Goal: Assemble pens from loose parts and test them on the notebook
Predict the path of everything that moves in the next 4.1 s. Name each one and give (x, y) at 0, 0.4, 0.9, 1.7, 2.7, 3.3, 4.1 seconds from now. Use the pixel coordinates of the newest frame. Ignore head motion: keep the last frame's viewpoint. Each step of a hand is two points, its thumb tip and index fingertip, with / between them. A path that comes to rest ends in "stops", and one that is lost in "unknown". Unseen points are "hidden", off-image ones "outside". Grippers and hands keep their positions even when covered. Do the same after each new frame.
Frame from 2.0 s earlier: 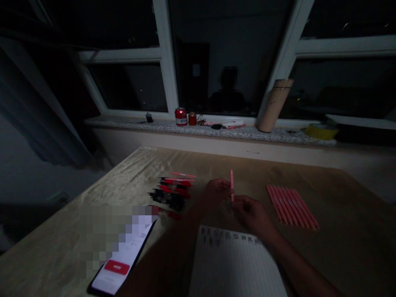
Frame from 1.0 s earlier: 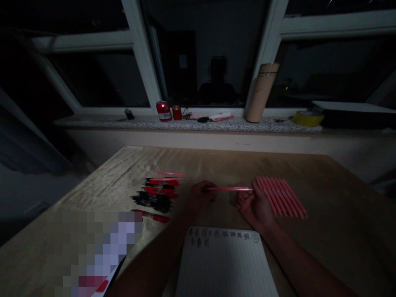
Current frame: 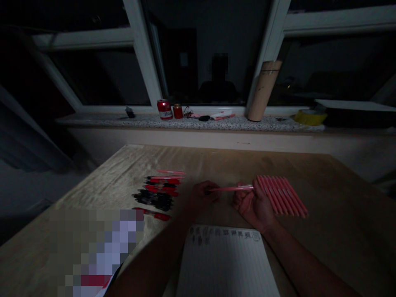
right hand: (253, 180)/(241, 186) (254, 180)/(242, 186) (256, 179)/(242, 185) (254, 180)/(241, 186) (238, 189)/(236, 189) (239, 189)/(237, 190) (236, 192)/(234, 189)

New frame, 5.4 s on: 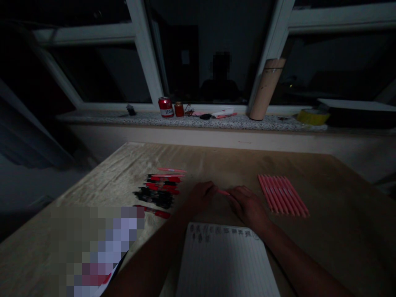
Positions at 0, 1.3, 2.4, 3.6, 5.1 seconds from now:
pink pen barrel: (228, 195) (227, 193) (227, 192) (236, 194) (235, 194)
pink pen front section: hidden hidden hidden (204, 179) (218, 187)
left hand: (217, 188)/(214, 196) (216, 187)/(214, 195) (215, 185)/(214, 193) (198, 177)/(198, 187) (218, 194)/(223, 187)
right hand: (229, 197)/(224, 195) (230, 197)/(225, 193) (231, 196)/(226, 192) (234, 195)/(232, 194) (234, 196)/(230, 193)

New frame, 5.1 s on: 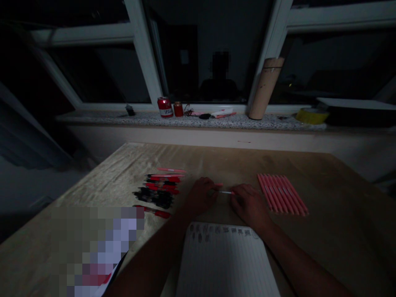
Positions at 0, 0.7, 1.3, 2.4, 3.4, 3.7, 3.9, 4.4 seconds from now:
pink pen barrel: (235, 194) (236, 192) (234, 195) hidden (225, 197) stops
white pen refill: (226, 192) (228, 189) (225, 194) (218, 189) (222, 187) stops
left hand: (218, 193)/(223, 186) (209, 191)/(209, 189) (217, 193)/(223, 186) (209, 190)/(209, 189) (217, 197)/(219, 192) (220, 200)/(219, 198) (219, 198)/(218, 197) (215, 193)/(216, 191)
right hand: (233, 196)/(230, 192) (237, 195)/(231, 190) (234, 197)/(227, 194) (230, 196)/(227, 190) (231, 199)/(221, 195) (230, 203)/(221, 197) (232, 202)/(222, 197) (236, 197)/(231, 192)

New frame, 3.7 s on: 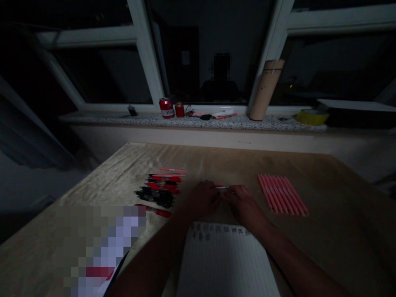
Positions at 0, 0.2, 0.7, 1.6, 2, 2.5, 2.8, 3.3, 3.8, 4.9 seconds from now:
left hand: (221, 200)/(219, 198) (219, 198)/(219, 197) (216, 193)/(217, 190) (212, 189)/(212, 190) (211, 188)/(211, 188) (205, 179)/(206, 186) (205, 179)/(205, 186) (210, 184)/(207, 188) stops
right hand: (231, 203)/(222, 197) (233, 202)/(223, 196) (236, 196)/(232, 192) (233, 205)/(230, 202) (235, 198)/(231, 194) (244, 185)/(241, 185) (245, 185)/(241, 185) (232, 196)/(230, 196) (229, 196)/(229, 196) (238, 187)/(235, 193)

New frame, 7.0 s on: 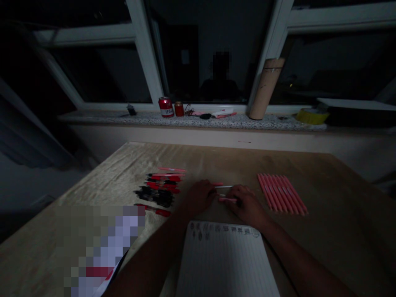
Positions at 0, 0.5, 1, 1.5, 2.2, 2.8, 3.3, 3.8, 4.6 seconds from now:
pink pen barrel: (228, 200) (228, 200) (227, 200) (226, 200) (229, 195) (227, 196) (226, 194) (238, 186) (238, 186)
left hand: (216, 194)/(216, 194) (214, 193)/(213, 194) (215, 194)/(213, 194) (217, 195)/(218, 192) (218, 194)/(218, 194) (222, 197)/(224, 191) (216, 197)/(223, 187) (209, 186)/(210, 184) (214, 190)/(216, 187)
right hand: (227, 201)/(227, 199) (226, 200)/(226, 196) (226, 201)/(226, 196) (226, 203)/(223, 198) (231, 197)/(226, 194) (228, 199)/(224, 197) (228, 197)/(223, 194) (240, 189)/(239, 181) (239, 189)/(240, 181)

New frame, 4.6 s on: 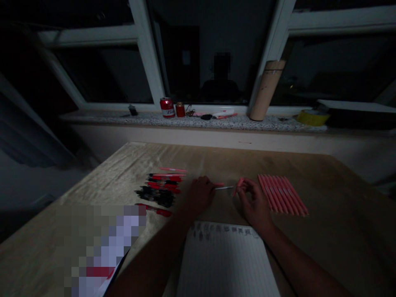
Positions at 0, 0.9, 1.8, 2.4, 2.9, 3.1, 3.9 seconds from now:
pink pen barrel: (238, 186) (237, 187) (232, 191) (232, 197) (233, 201) (232, 204) (237, 188)
white pen refill: (224, 188) (222, 175) (221, 178) (221, 176) (223, 177) (225, 179) (240, 178)
left hand: (215, 191)/(216, 187) (210, 168)/(214, 171) (221, 176)/(218, 172) (223, 175)/(222, 172) (226, 178)/(226, 177) (228, 181)/(228, 179) (209, 186)/(208, 186)
right hand: (240, 189)/(241, 181) (238, 190)/(234, 184) (234, 193)/(229, 187) (233, 193)/(226, 187) (232, 193)/(226, 187) (232, 194)/(225, 185) (237, 189)/(237, 182)

